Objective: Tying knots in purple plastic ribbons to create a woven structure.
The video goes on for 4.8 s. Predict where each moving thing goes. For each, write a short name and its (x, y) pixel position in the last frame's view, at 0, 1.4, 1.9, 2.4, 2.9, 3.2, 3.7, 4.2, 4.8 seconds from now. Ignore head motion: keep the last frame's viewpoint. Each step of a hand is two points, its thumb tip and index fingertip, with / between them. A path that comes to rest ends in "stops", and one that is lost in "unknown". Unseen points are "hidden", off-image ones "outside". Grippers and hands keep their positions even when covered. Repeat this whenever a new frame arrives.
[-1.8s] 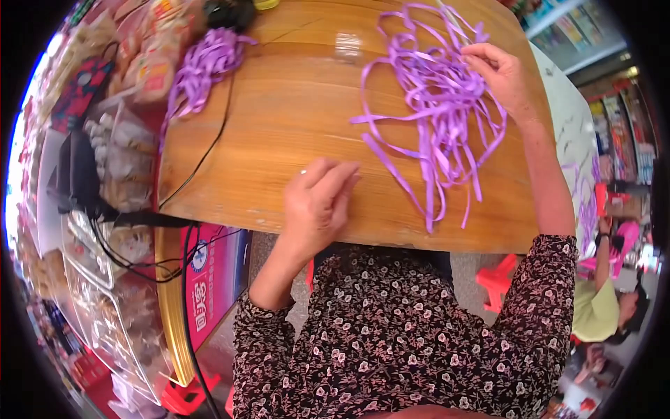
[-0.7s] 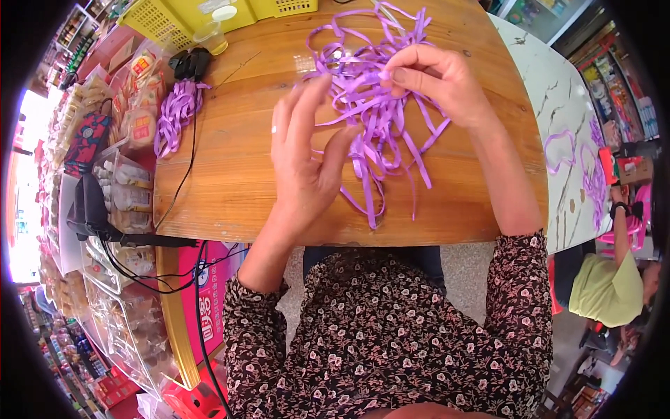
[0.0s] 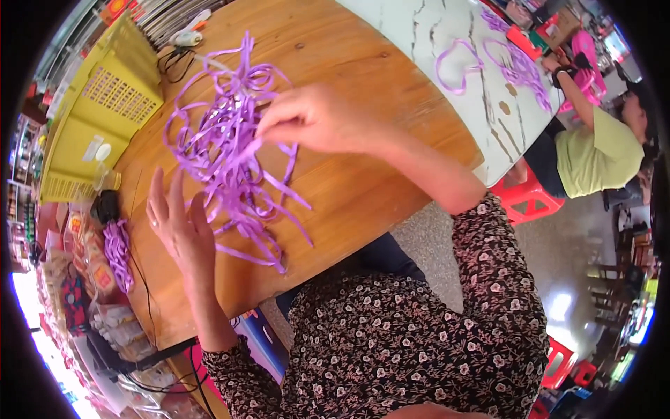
purple ribbon strand: (249, 150) (265, 153) (266, 156) (264, 149) (261, 155) (264, 157) (266, 169) (265, 159) (265, 155)
left hand: (186, 192)/(179, 173) (261, 159)/(261, 157) (259, 156)/(258, 152) (263, 158)/(261, 153) (261, 160)/(263, 159) (257, 161)/(264, 159) (273, 164)/(274, 163) (264, 160)/(264, 162) (261, 162)/(260, 158)
right hand: (270, 135)/(261, 131) (285, 143)/(265, 139) (283, 163)/(265, 160) (277, 154)/(256, 144) (278, 159)/(262, 143) (278, 164)/(260, 152) (293, 165)/(266, 156) (284, 150)/(269, 140) (281, 150)/(274, 150)

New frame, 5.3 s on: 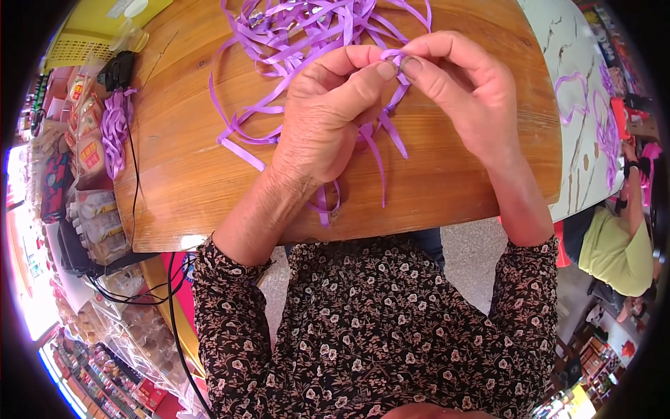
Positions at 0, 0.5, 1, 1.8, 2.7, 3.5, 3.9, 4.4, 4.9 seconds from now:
purple ribbon strand: (392, 58) (390, 62) (399, 66) (409, 65) (401, 52) (362, 140) (352, 50) (395, 76) (374, 37)
left hand: (386, 69)/(388, 59) (387, 70)/(386, 63) (398, 77)/(397, 70) (396, 76)/(398, 71) (375, 65)/(377, 63) (303, 31)/(352, 7) (152, 32)/(175, 10) (343, 26)/outside (320, 48)/(318, 34)
right hand: (412, 69)/(401, 56) (410, 75)/(405, 59) (420, 72)/(413, 61) (429, 59)/(413, 42) (442, 55)/(434, 30) (371, 174)/(341, 131) (439, 62)/(423, 55) (411, 93)/(401, 84) (459, 53)/(453, 50)

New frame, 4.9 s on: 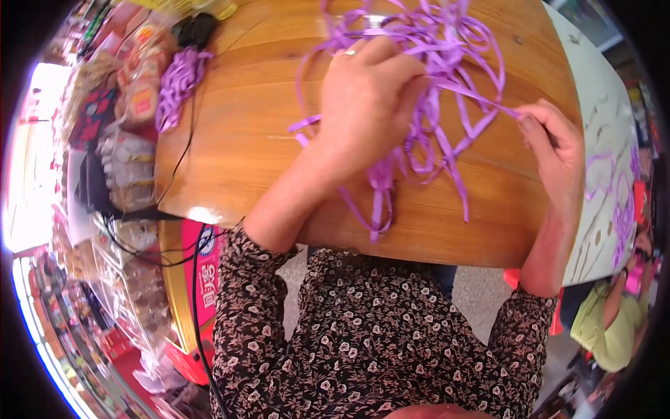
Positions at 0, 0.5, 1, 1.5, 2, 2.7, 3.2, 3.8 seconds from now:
purple ribbon strand: (461, 90) (480, 124) (479, 122) (468, 119) (463, 128) (469, 114) (460, 120) (465, 128)
left hand: (416, 85)/(419, 73) (478, 132)/(480, 127) (468, 120)/(471, 100) (465, 123)/(465, 121) (452, 110)/(450, 109) (472, 135)/(470, 124) (462, 124)/(462, 124) (461, 133)/(459, 130)
right hand: (520, 122)/(516, 119) (494, 132)/(492, 120) (493, 132)/(491, 120) (496, 127)/(493, 109) (479, 145)/(476, 135) (479, 134)/(476, 112) (468, 136)/(467, 113) (480, 137)/(484, 122)

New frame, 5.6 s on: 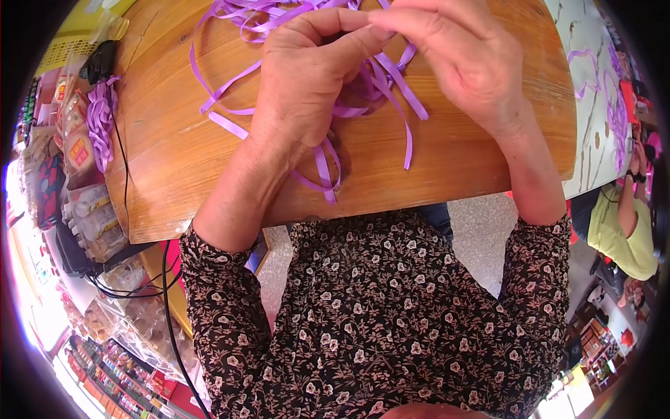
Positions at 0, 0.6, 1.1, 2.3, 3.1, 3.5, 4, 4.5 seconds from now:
purple ribbon strand: (375, 69) (376, 23) (391, 24) (396, 22) (397, 26) (391, 22) (401, 30) (399, 26)
left hand: (378, 31)/(381, 29) (381, 29)/(376, 21) (394, 33)/(391, 29) (392, 29)/(392, 23) (374, 19)/(387, 21) (374, 24)/(384, 20) (391, 36)/(393, 26) (379, 29)/(386, 23)
right hand: (412, 42)/(395, 13) (410, 33)/(399, 14) (416, 19)/(412, 12) (416, 21)/(403, 11) (415, 38)/(417, 9) (419, 39)/(420, 21) (424, 45)/(426, 25) (427, 39)/(432, 29)

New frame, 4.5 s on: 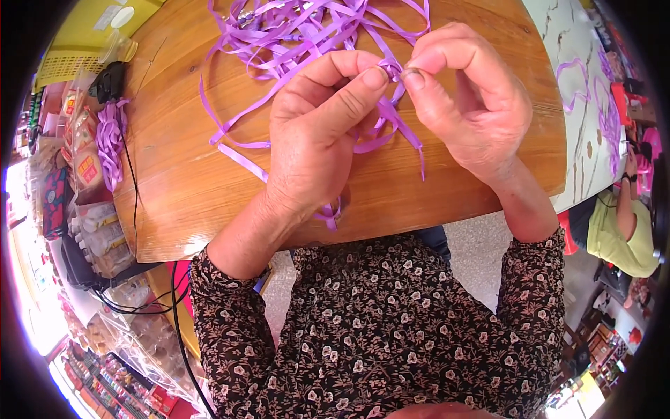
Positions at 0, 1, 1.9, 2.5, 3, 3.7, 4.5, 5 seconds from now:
purple ribbon strand: (389, 69) (393, 75) (385, 67) (398, 81) (394, 76) (389, 74) (395, 76) (395, 72)
left hand: (372, 74)/(378, 67) (375, 72)/(383, 75) (376, 66)/(380, 66) (385, 74)/(392, 79) (376, 78)/(391, 72) (368, 77)/(384, 73) (379, 74)/(389, 72) (373, 69)/(380, 72)
right hand: (415, 79)/(418, 71) (413, 79)/(415, 69) (407, 79)/(404, 63) (408, 75)/(401, 67) (413, 75)/(406, 62) (413, 83)/(409, 68) (420, 77)/(413, 60) (408, 90)/(393, 42)

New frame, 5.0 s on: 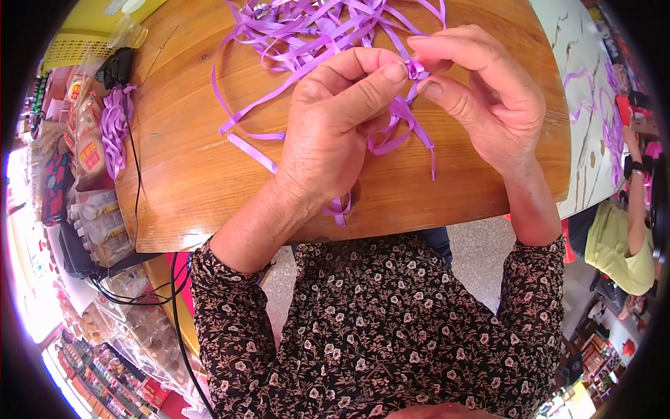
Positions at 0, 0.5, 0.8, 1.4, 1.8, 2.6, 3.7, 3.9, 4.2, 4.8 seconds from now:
purple ribbon strand: (416, 71) (418, 74) (417, 61) (409, 75) (409, 69) (419, 28) (372, 60) (384, 66) (397, 69) outside
left hand: (395, 66)/(400, 70) (408, 69)/(408, 78) (398, 65)/(406, 75) (400, 71)/(401, 77) (390, 65)/(387, 68) (385, 66)/(386, 62) (369, 64)/(368, 46) (391, 79)/(388, 58) (397, 81)/(398, 67) (166, 81)/(162, 74)
right hand: (427, 89)/(416, 42) (432, 78)/(423, 60) (433, 70)/(423, 50) (430, 80)/(426, 63) (439, 77)/(432, 56) (576, 37)/(572, 27) (402, 78)/(396, 24) (410, 79)/(401, 38) (416, 77)/(409, 47) (603, 52)/(594, 37)

